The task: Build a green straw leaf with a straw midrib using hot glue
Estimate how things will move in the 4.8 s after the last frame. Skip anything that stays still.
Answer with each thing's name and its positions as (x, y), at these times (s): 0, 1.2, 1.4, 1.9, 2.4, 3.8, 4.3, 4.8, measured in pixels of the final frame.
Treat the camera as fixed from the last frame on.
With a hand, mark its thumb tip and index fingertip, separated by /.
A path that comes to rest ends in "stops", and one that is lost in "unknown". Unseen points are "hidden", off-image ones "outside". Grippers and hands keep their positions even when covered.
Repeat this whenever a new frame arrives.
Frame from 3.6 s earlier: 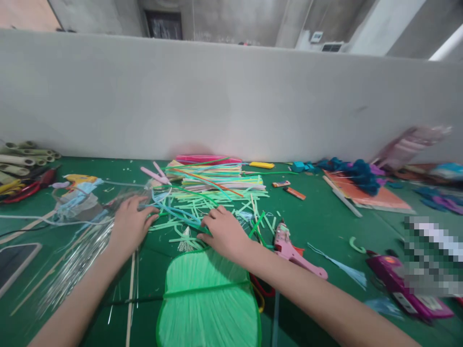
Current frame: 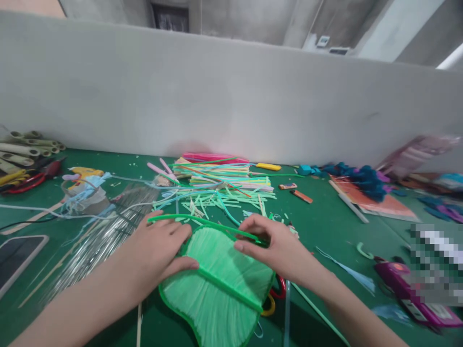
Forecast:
green pipe cleaner: (213, 226) (258, 213) (252, 218) (257, 227) (258, 234) (257, 233) (253, 233) (253, 233)
left hand: (198, 265)/(179, 254) (210, 228)/(207, 230) (208, 226)/(207, 227) (211, 228)/(207, 229) (212, 226)/(202, 239) (218, 242)/(214, 237) (216, 236)/(211, 237) (215, 232)/(211, 239)
right hand: (236, 242)/(241, 235) (267, 231)/(258, 231) (276, 234)/(264, 226) (284, 239)/(268, 229) (271, 244)/(263, 226) (270, 233)/(266, 240) (261, 240)/(249, 229) (261, 235)/(251, 235)

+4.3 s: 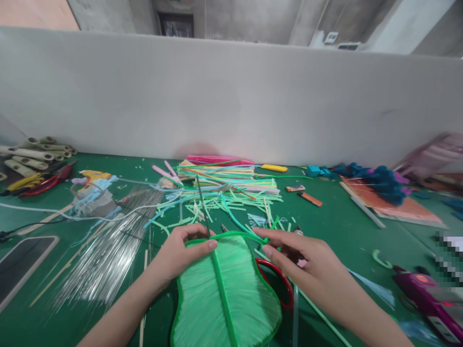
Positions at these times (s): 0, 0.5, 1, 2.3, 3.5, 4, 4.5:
green pipe cleaner: (257, 239) (257, 239) (256, 238) (246, 241) (254, 234) (255, 232) (261, 228)
right hand: (265, 246)/(253, 234) (265, 241)/(255, 241) (260, 241)/(250, 233) (232, 239)/(228, 239) (235, 234)/(231, 237) (235, 235)/(231, 238) (244, 230)/(238, 232)

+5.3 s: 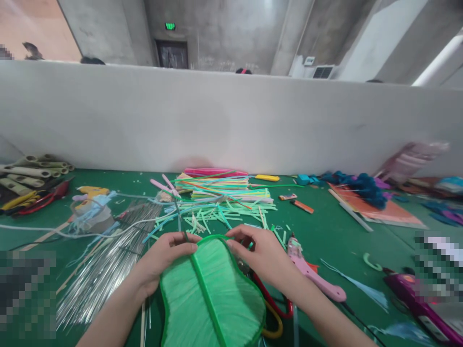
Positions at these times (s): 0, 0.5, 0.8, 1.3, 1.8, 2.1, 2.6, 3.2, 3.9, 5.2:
green pipe cleaner: (233, 242) (221, 239) (220, 241) (219, 243) (222, 242) (223, 242) (223, 240) (227, 233) (216, 237) (214, 222)
left hand: (201, 246)/(200, 242) (200, 243)/(197, 238) (198, 244)/(195, 238) (198, 248)/(196, 239) (197, 236)/(200, 240) (194, 229)/(203, 234) (198, 241)/(201, 237) (194, 231)/(197, 238) (195, 252)/(200, 233) (199, 245)/(196, 236)
right hand: (230, 241)/(225, 241) (228, 249)/(219, 239) (226, 252)/(217, 238) (227, 255)/(216, 242) (231, 252)/(219, 241) (236, 248)/(224, 241) (236, 245)/(222, 242) (242, 238)/(225, 235) (220, 242)/(214, 239) (214, 230)/(218, 233)

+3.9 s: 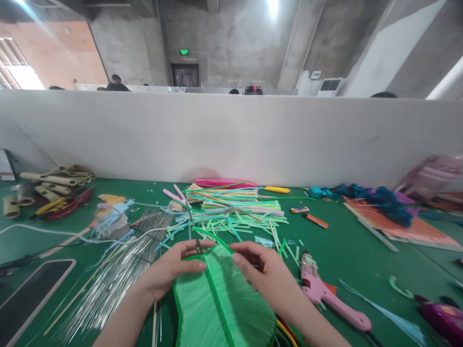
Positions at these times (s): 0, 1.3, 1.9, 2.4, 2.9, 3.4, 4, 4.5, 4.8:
green leaf with wire stem: (221, 302) (222, 310) (221, 309) (220, 309) (219, 312) (217, 313) (217, 314) (216, 292) (215, 266)
green pipe cleaner: (229, 249) (227, 234) (244, 243) (249, 240) (244, 244) (238, 251) (242, 246) (244, 243) (249, 245)
left hand: (208, 262)/(211, 244) (211, 256)/(208, 247) (211, 255)/(207, 245) (212, 255)/(206, 246) (210, 250)/(206, 251) (210, 252)/(208, 252) (210, 249)/(211, 253) (210, 262)/(205, 241) (212, 260)/(207, 242)
right hand: (233, 254)/(227, 251) (228, 241)/(231, 245) (249, 245)/(243, 245) (258, 245)/(249, 243) (250, 247)/(241, 246) (244, 252)/(237, 254) (248, 247)/(239, 248) (267, 257)/(245, 240) (258, 252)/(250, 248)

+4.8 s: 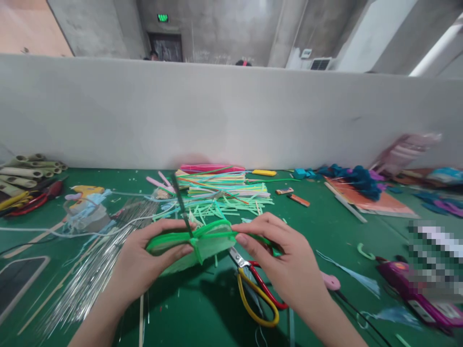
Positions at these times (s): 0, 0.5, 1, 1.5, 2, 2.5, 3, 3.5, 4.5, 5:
green leaf with wire stem: (197, 251) (197, 256) (199, 258) (197, 258) (194, 246) (187, 293) (193, 305) (196, 306) stops
green pipe cleaner: (231, 227) (235, 233) (233, 234) (241, 234) (219, 209) (218, 227) (225, 240) (226, 244) (212, 249) (211, 251)
left hand: (193, 245)/(189, 228) (191, 246)/(188, 238) (197, 250)/(193, 237) (195, 245)/(193, 233) (192, 211)/(189, 212) (200, 228)/(194, 231) (206, 240)/(202, 247) (204, 259)/(206, 239) (204, 260)/(202, 245) (207, 259)/(205, 246)
right hand: (240, 233)/(231, 230) (244, 240)/(242, 246) (235, 238)/(233, 246) (223, 232)/(217, 235) (209, 210)/(206, 210) (210, 229)/(200, 231) (218, 241)/(210, 245) (215, 247)/(207, 249) (216, 245)/(212, 247) (214, 247)/(211, 250)

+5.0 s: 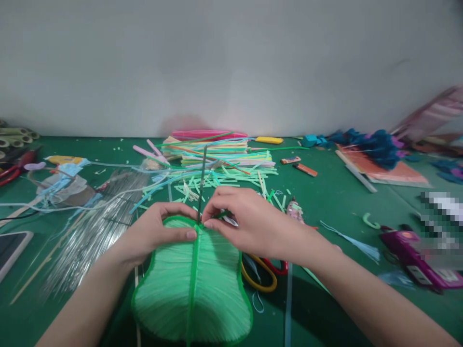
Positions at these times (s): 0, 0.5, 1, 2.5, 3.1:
green leaf with wire stem: (192, 283) (194, 286) (194, 283) (188, 294) (182, 303)
green pipe cleaner: (205, 226) (206, 229) (204, 226) (219, 227) (207, 234)
left hand: (200, 234)/(198, 220) (201, 237)/(200, 221) (199, 234)/(197, 219) (199, 230)/(196, 226) (190, 236)/(191, 232)
right hand: (208, 222)/(205, 225) (211, 222)/(208, 227) (209, 220)/(207, 224) (226, 227)/(219, 227) (213, 236)/(205, 235)

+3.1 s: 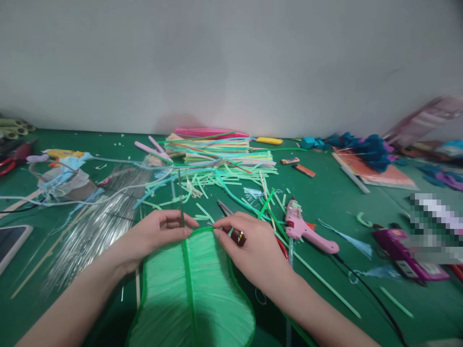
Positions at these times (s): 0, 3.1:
green leaf with wire stem: (192, 294) (197, 252)
left hand: (198, 230)/(198, 227) (182, 204)/(181, 201)

